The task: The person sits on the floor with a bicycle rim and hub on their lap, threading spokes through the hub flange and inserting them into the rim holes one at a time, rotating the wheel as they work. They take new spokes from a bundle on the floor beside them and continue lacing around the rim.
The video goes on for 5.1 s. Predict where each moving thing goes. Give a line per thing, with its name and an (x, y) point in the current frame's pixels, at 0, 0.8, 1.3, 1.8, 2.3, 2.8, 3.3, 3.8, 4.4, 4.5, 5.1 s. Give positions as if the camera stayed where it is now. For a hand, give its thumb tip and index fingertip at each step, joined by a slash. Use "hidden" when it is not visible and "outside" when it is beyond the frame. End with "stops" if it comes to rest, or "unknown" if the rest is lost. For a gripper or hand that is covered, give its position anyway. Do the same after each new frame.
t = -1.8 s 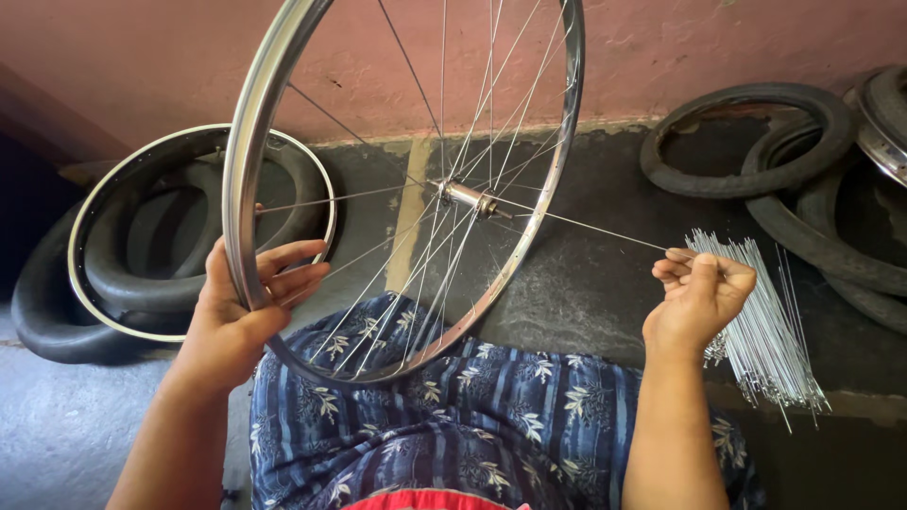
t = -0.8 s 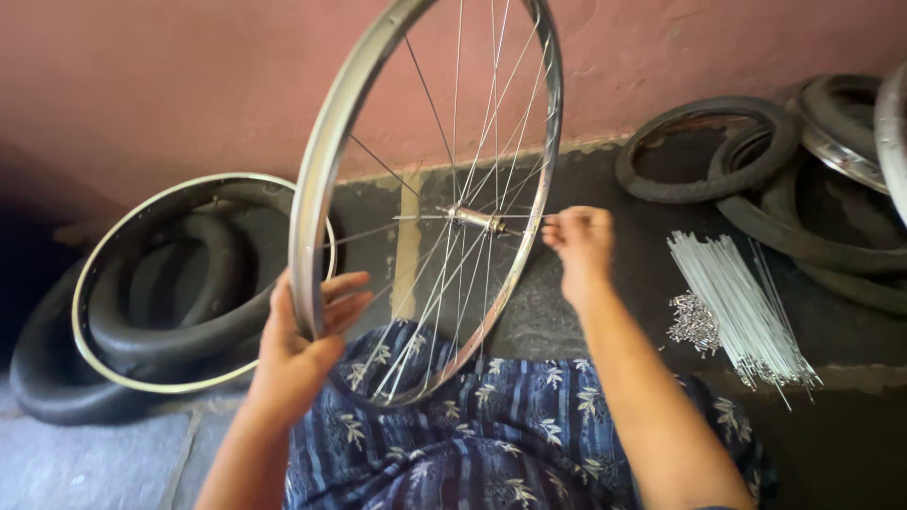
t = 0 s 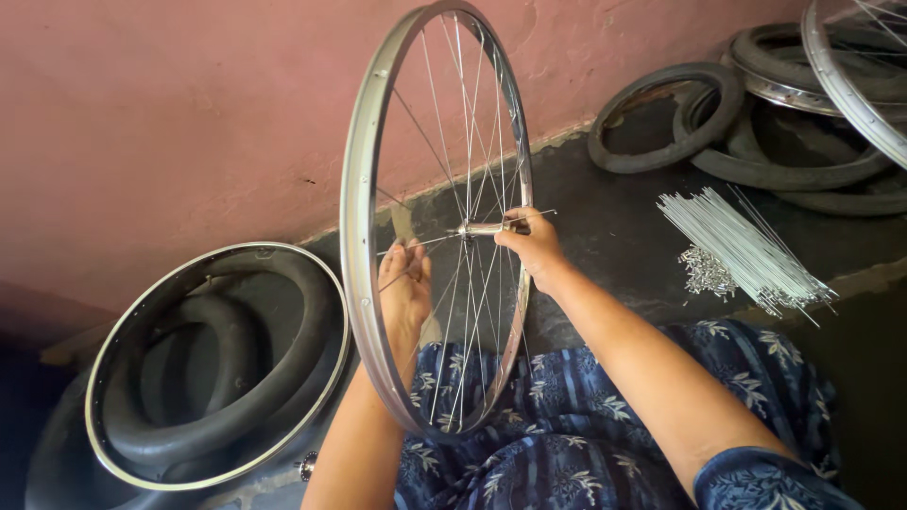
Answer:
silver bicycle wheel with hub and spokes: (451, 224) (476, 221) (478, 222) (482, 218) (506, 211) (582, 190) (561, 192) (557, 192) (580, 192) (580, 201) (552, 205)
thin metal spoke: (468, 232) (452, 225) (477, 215) (472, 204) hidden hidden hidden hidden hidden hidden hidden
left hand: (394, 242)/(398, 236) (409, 224)/(390, 228) (453, 188)/(441, 180) (432, 226)/(440, 214) (518, 345)/(508, 318) (547, 342)/(549, 306) (537, 346)/(539, 312) (530, 344)/(531, 307) (638, 306)/(623, 273) (670, 306)/(649, 275) (617, 271)/(619, 261)
right hand: (498, 238)/(504, 218) (523, 235)/(528, 216) (525, 234)/(529, 215) (530, 230)/(534, 211) (563, 226)/(562, 209) (745, 259)/(745, 261) (739, 256)/(733, 256) (709, 261)/(708, 257) (668, 404)/(665, 395) (661, 420)/(662, 408) (655, 384)/(655, 379)

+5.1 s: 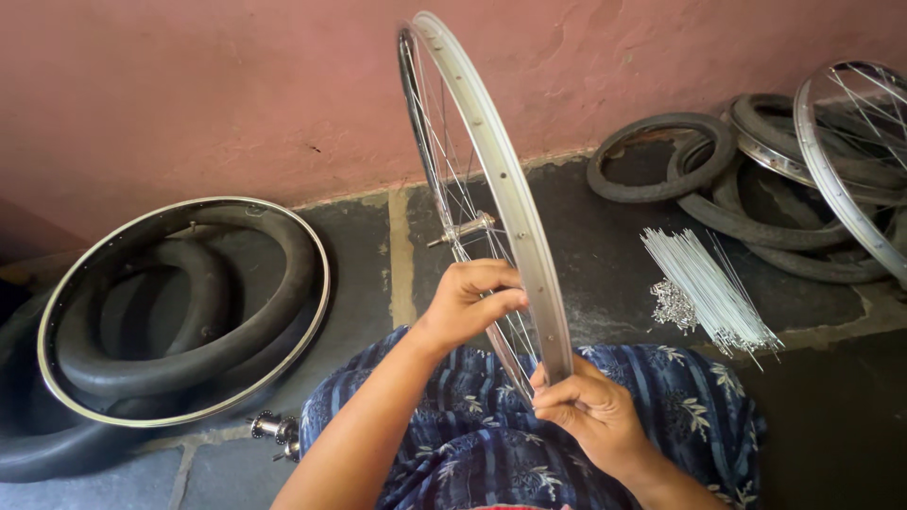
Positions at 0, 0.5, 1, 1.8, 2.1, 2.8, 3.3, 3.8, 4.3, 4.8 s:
silver bicycle wheel with hub and spokes: (482, 220) (472, 220) stops
small metal spoke nipple: hidden hidden hidden (540, 285) (538, 289) (530, 294) (533, 293) (534, 296) (532, 295) (529, 302)
right hand: (539, 411)/(539, 406) (535, 420)/(537, 413) (597, 357)/(599, 347) (546, 293)/(546, 281) (544, 294)/(541, 286) (543, 312)/(530, 293) (551, 335)/(556, 310) (533, 383)/(569, 347) (531, 385)/(568, 346) (528, 389)/(563, 350)

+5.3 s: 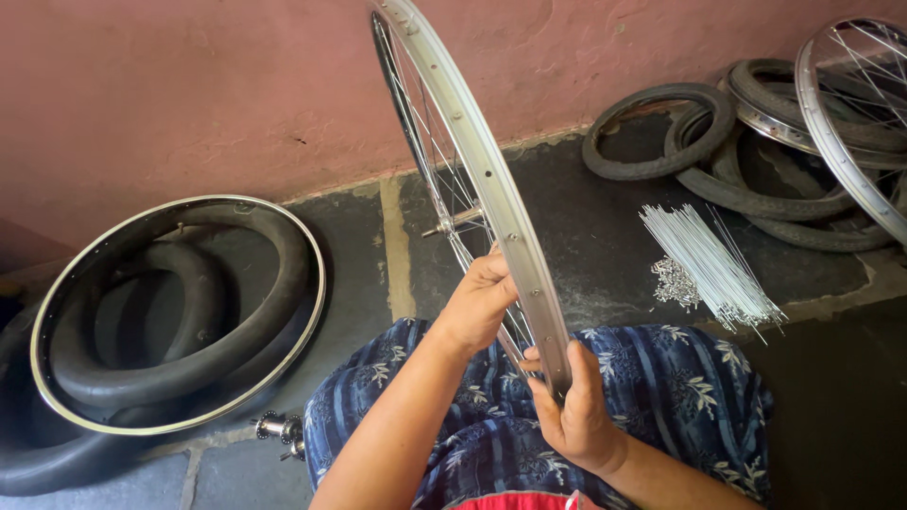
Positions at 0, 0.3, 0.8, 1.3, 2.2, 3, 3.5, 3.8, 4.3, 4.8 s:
silver bicycle wheel with hub and spokes: (468, 213) (472, 212) (473, 215) (473, 213) (437, 196) (399, 199) (407, 195) (409, 193) (407, 185) (421, 178)
thin metal spoke: hidden hidden hidden hidden hidden hidden hidden (748, 273) (709, 174) (582, 206)
left hand: (527, 279)/(540, 284) (533, 279)/(545, 279) (508, 242)/(507, 226) (515, 233)/(519, 228) (427, 375)/(397, 338) (313, 366)/(264, 289) (318, 357)/(271, 283) (322, 357)/(280, 272) (310, 317)/(275, 226) (296, 301)/(271, 214)
right hand: (537, 382)/(572, 342) (537, 380)/(572, 341) (539, 377)/(574, 335) (540, 377)/(574, 335) (561, 318)/(554, 291) (708, 284)/(717, 282) (718, 281)/(725, 281) (729, 277)/(738, 276) (715, 225)/(717, 218) (600, 223)/(581, 228)

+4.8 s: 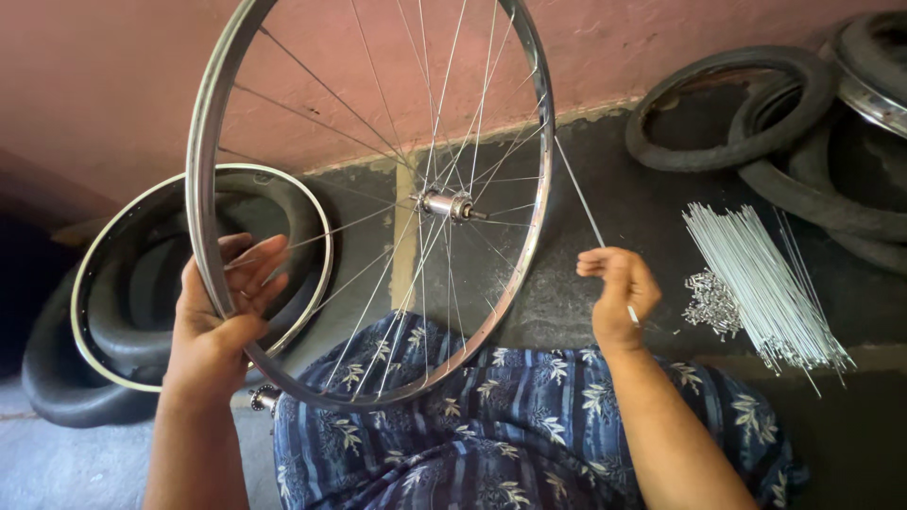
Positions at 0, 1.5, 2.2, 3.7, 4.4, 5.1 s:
silver bicycle wheel with hub and spokes: (404, 195) (418, 187) (430, 188) (442, 189) (465, 195) (445, 192)
thin metal spoke: (595, 229) (578, 240) (569, 224) (503, 206) (501, 208) (348, 203)
left hand: (258, 325)/(237, 235) (249, 319)/(228, 222) (260, 322)/(238, 226) (336, 344)/(311, 249) (406, 197)/(416, 193) (317, 203)/(287, 199)
right hand: (612, 253)/(592, 254) (681, 236)/(632, 263) (619, 231)/(599, 222) (504, 222)/(519, 200) (503, 224)/(519, 198) (488, 219)/(502, 194)

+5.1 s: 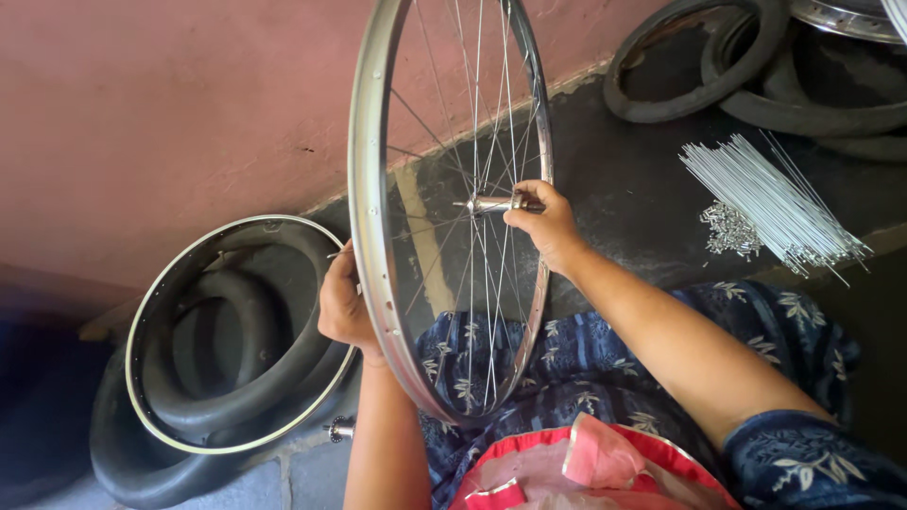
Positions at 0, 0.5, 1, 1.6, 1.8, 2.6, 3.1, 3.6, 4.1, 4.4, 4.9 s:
silver bicycle wheel with hub and spokes: (461, 203) (468, 198) (461, 202) (451, 203) (455, 201) (466, 198) (473, 193) (465, 195) (469, 195) (466, 191) (463, 170)
thin metal spoke: (401, 235) (439, 210) (419, 229) (415, 224) (417, 224) (405, 232) (439, 203) (435, 211) hidden hidden hidden
left hand: (375, 242)/(349, 245) (423, 201)/(406, 201) (418, 232)/(427, 223) (382, 239)/(396, 226) (384, 239)/(392, 219) (385, 269)/(352, 254) (426, 196)/(397, 197) (401, 227)/(417, 229) (437, 326)/(443, 312) (469, 369)/(459, 337) (372, 280)/(363, 250)
right hand: (506, 216)/(511, 191) (510, 213)/(515, 187) (508, 217)/(513, 189) (504, 218)/(507, 188) (506, 217)/(510, 189) (511, 211)/(516, 183) (517, 207)/(521, 179) (511, 211)/(515, 183) (516, 210)/(520, 182) (515, 206)/(519, 174) (682, 227)/(674, 209)

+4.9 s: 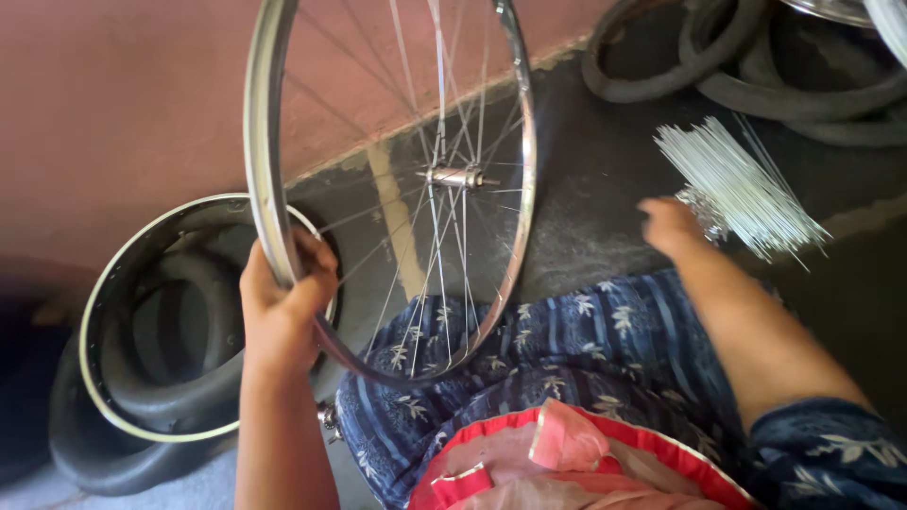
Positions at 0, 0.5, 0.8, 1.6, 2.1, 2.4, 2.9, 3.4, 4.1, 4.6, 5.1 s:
silver bicycle wheel with hub and spokes: (418, 170) (411, 155) (424, 149) (432, 155) (430, 155) (424, 158) (421, 160) (454, 171) (435, 163) (444, 164) (426, 151)
small metal spoke nipple: hidden hidden hidden (707, 208) (704, 204) (703, 207) hidden hidden hidden hidden (644, 244)
left hand: (324, 284)/(315, 253) (287, 248)/(284, 205) (281, 253)/(281, 204) (266, 247)/(275, 206) (264, 251)/(272, 221) (271, 255)/(276, 230) (283, 261)/(292, 219) (391, 281)/(381, 217) (419, 263)/(400, 197) (437, 280)/(419, 211) (345, 238)/(345, 194)
right hand: (646, 219)/(639, 201) (674, 207)/(677, 206) (678, 215)/(675, 212) (705, 186)/(707, 179) (710, 193)/(708, 181) (707, 202)/(695, 186) (676, 193)/(676, 188) (411, 261)/(397, 207) (433, 230)/(420, 206) (428, 246)/(427, 229) (638, 220)/(635, 216)

